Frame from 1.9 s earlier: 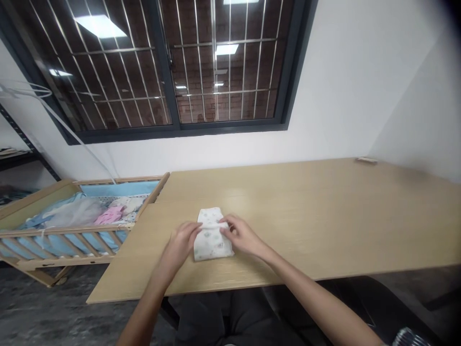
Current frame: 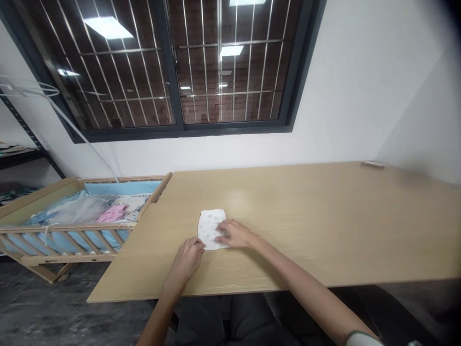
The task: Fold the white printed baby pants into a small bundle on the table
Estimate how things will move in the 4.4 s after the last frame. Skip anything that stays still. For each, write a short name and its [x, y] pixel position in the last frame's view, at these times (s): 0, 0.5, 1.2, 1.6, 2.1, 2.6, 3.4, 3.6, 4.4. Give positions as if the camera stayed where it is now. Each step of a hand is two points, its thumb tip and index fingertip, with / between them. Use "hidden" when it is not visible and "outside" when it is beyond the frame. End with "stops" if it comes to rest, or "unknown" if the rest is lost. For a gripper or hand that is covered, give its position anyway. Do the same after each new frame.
white printed baby pants: [212, 229] [213, 224] [214, 218] [214, 219] [213, 219] [214, 214] [214, 225] stops
left hand: [201, 247]/[206, 248] [204, 236]/[204, 230] [202, 213]/[198, 206] [218, 220]/[210, 209] [216, 225]/[210, 213] [205, 215]/[206, 213] [210, 224]/[208, 222] [226, 243]/[218, 228] [224, 241]/[217, 231]
right hand: [217, 238]/[217, 232] [225, 225]/[221, 223] [224, 208]/[227, 201] [212, 224]/[208, 211] [222, 218]/[218, 209] [223, 208]/[223, 200] [214, 210]/[210, 203] [206, 220]/[195, 216] [212, 208]/[211, 201]

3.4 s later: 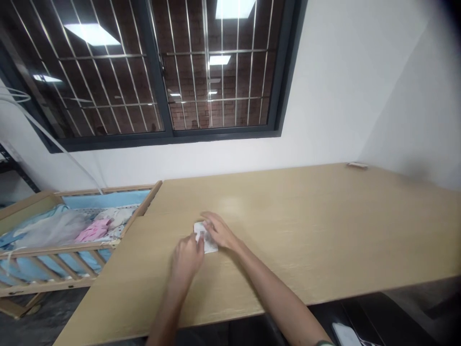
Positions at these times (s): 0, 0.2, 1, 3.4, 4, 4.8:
white printed baby pants: [206, 237] [206, 235] [206, 235] outside [209, 269] [213, 253]
left hand: [201, 237]/[200, 234] [220, 257]/[211, 240] [217, 255]/[210, 243] unknown
right hand: [205, 221]/[201, 214] [196, 234]/[185, 230] [204, 218]/[202, 210] [245, 291]/[224, 285] [235, 214]/[230, 213] [231, 207]/[228, 206]

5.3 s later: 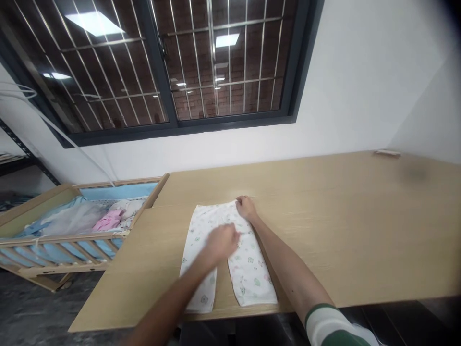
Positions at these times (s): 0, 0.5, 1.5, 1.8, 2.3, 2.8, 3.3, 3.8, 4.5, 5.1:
white printed baby pants: [223, 250] [220, 250] [202, 258] [200, 254] [200, 254] [200, 254] [199, 252] [204, 269] [209, 236] [206, 235]
left hand: [238, 232]/[233, 235] [273, 291]/[268, 296] [172, 300]/[173, 312] [208, 314]/[200, 291] [218, 323]/[207, 295] [221, 320]/[209, 294] [189, 319]/[194, 300] [175, 324]/[196, 318] [198, 213]/[199, 213] [220, 272]/[213, 257]
right hand: [238, 201]/[236, 200] [236, 202]/[236, 200] [196, 204]/[196, 199] [169, 259]/[164, 238] [186, 253]/[179, 237] [195, 215]/[191, 206] [199, 297]/[198, 291] [223, 325]/[205, 324] [216, 213]/[213, 212] [189, 262]/[178, 253]

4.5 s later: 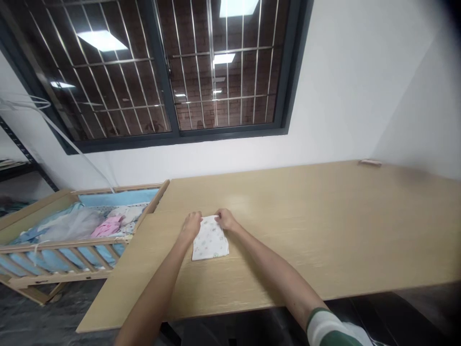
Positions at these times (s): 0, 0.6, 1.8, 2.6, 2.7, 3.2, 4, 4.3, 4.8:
white printed baby pants: [210, 238] [209, 236] [209, 235] [212, 230] [212, 228] [207, 229] [211, 227] [211, 224] [215, 235]
left hand: [201, 216]/[201, 217] [222, 271]/[215, 258] [197, 252]/[201, 254] [198, 223]/[198, 220] [199, 222]/[197, 216] [210, 231]/[203, 220] [208, 238]/[203, 223] [202, 227]/[202, 225] [206, 242]/[205, 230]
right hand: [217, 217]/[214, 216] [194, 260]/[183, 253] [215, 264]/[213, 249] [220, 220]/[219, 215] [220, 218]/[220, 211] [210, 232]/[206, 220] [223, 234]/[214, 220] [220, 218]/[221, 207] [218, 218]/[223, 214]

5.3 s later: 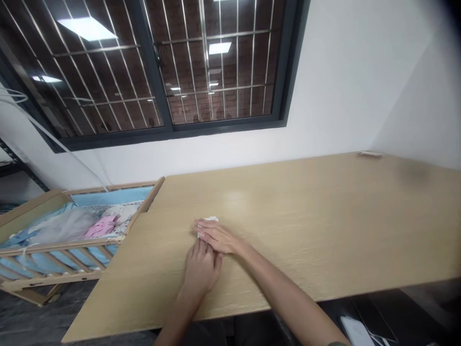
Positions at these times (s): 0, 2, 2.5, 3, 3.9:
white printed baby pants: [208, 232] outside outside outside [215, 264]
right hand: [201, 235]/[192, 229] outside outside/[126, 335] [219, 258]/[204, 252] [229, 212]/[226, 211]

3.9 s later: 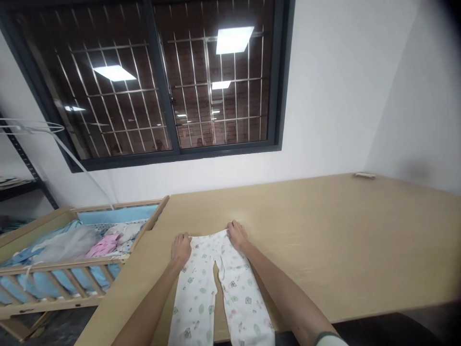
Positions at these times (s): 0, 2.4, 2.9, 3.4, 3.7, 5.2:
white printed baby pants: [218, 284] [193, 288] [185, 266] [185, 266] [185, 266] [212, 288]
right hand: [230, 231]/[228, 229] [189, 227]/[190, 224] [171, 336]/[159, 307] [188, 244]/[188, 232] [197, 238]/[196, 227] outside/[225, 344]

